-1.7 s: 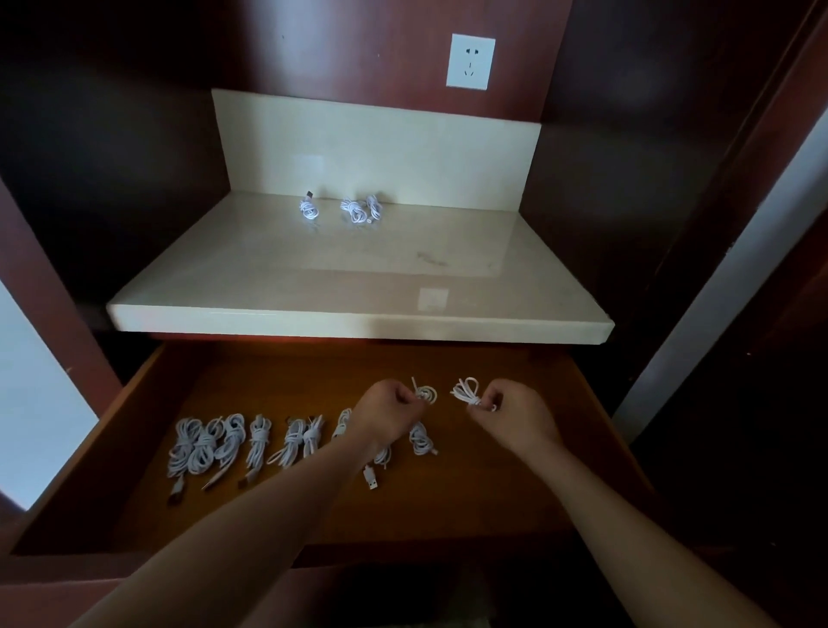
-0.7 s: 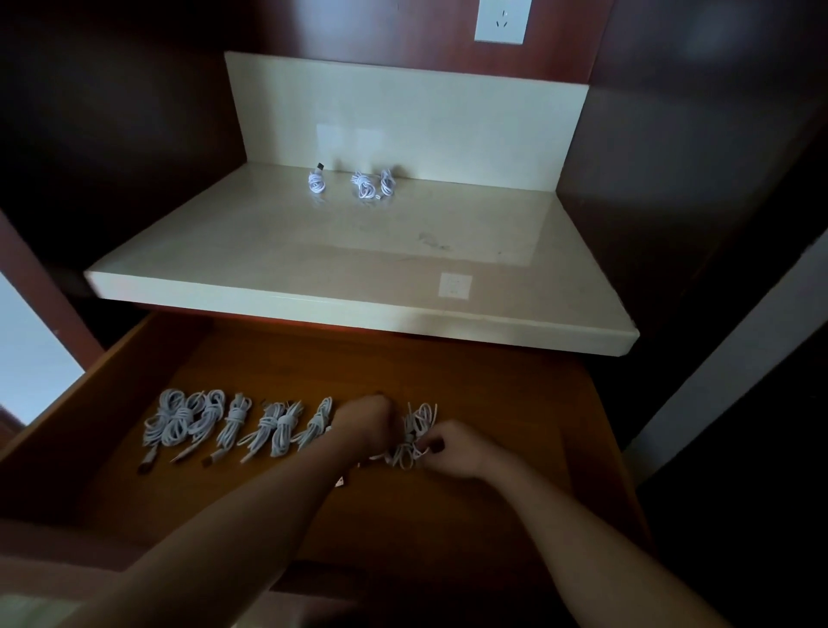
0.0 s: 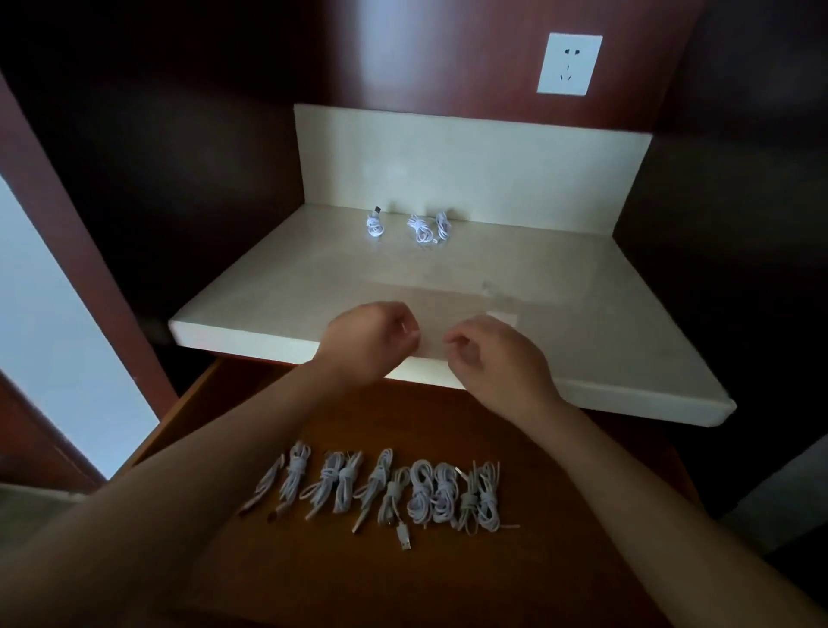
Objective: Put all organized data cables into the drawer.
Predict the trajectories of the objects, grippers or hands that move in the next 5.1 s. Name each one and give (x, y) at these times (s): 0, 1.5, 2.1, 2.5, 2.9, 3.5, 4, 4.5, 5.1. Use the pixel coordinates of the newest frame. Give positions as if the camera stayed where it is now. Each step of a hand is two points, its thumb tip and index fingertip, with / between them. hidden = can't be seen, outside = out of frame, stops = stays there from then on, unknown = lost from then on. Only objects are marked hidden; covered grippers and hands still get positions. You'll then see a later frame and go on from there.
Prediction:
coiled white data cable: (375, 224) (391, 228) (402, 284) (484, 371) (528, 467) (520, 507) (512, 511) stops
coiled white data cable: (420, 229) (411, 230) (446, 305) (535, 393) (572, 488) (546, 513) (551, 520) stops
left hand: (417, 330)/(413, 333) (382, 231)/(380, 232) (396, 297)/(389, 295) (489, 391)/(481, 363) (536, 488)/(524, 468) (524, 493)/(507, 493) (518, 452)/(520, 456) (428, 306)/(429, 294) (402, 249)/(404, 236)
right hand: (453, 348)/(445, 339) (420, 237)/(413, 237) (441, 306)/(448, 294) (522, 401)/(533, 381) (559, 497)/(572, 476) (543, 510)/(550, 505) (552, 453)/(546, 449) (465, 304)/(462, 294) (432, 238)/(435, 225)

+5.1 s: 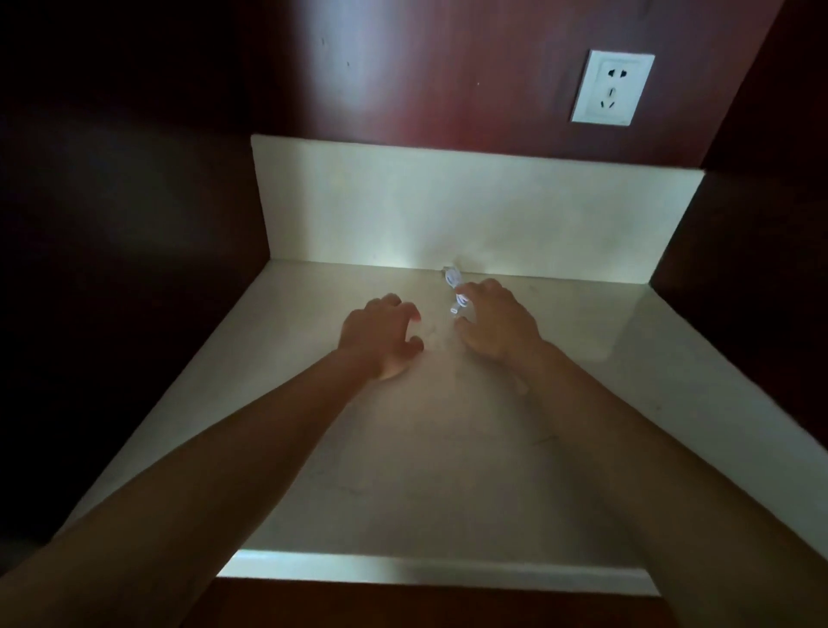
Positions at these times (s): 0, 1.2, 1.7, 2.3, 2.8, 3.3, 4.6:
coiled white data cable: (457, 290) (558, 426) outside outside outside outside outside
red-brown wooden drawer: (427, 609) (427, 609) (427, 609) (427, 609) (427, 609) (427, 609) outside
left hand: (421, 334)/(418, 313) (536, 436)/(540, 425) outside outside outside outside outside
right hand: (458, 315)/(457, 294) (594, 466)/(583, 469) outside outside outside outside outside

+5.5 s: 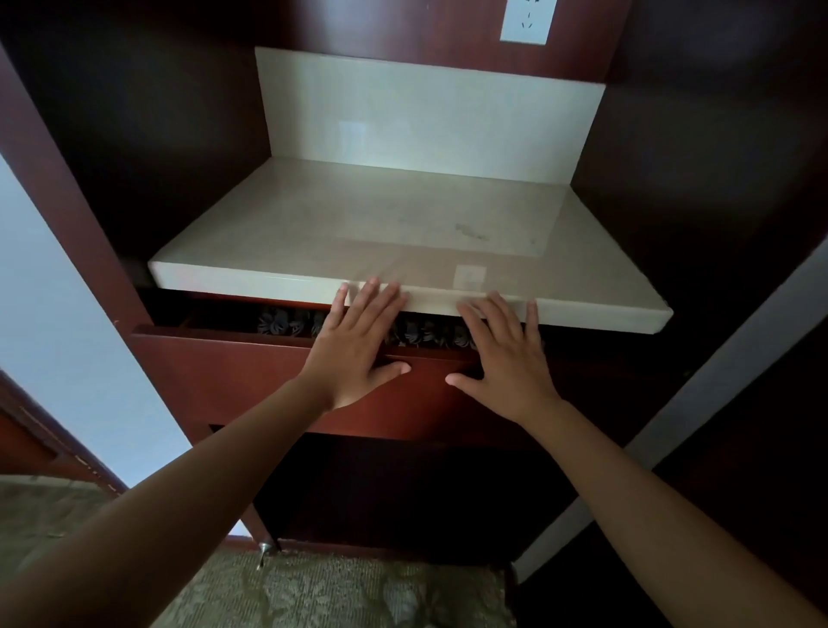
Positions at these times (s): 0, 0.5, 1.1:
red-brown wooden drawer: (395, 375) (406, 359) (406, 360)
left hand: (411, 361)/(399, 293) (398, 338)/(398, 276) (393, 332)/(397, 278)
right hand: (446, 374)/(465, 300) (475, 344)/(484, 284) (476, 345)/(483, 287)

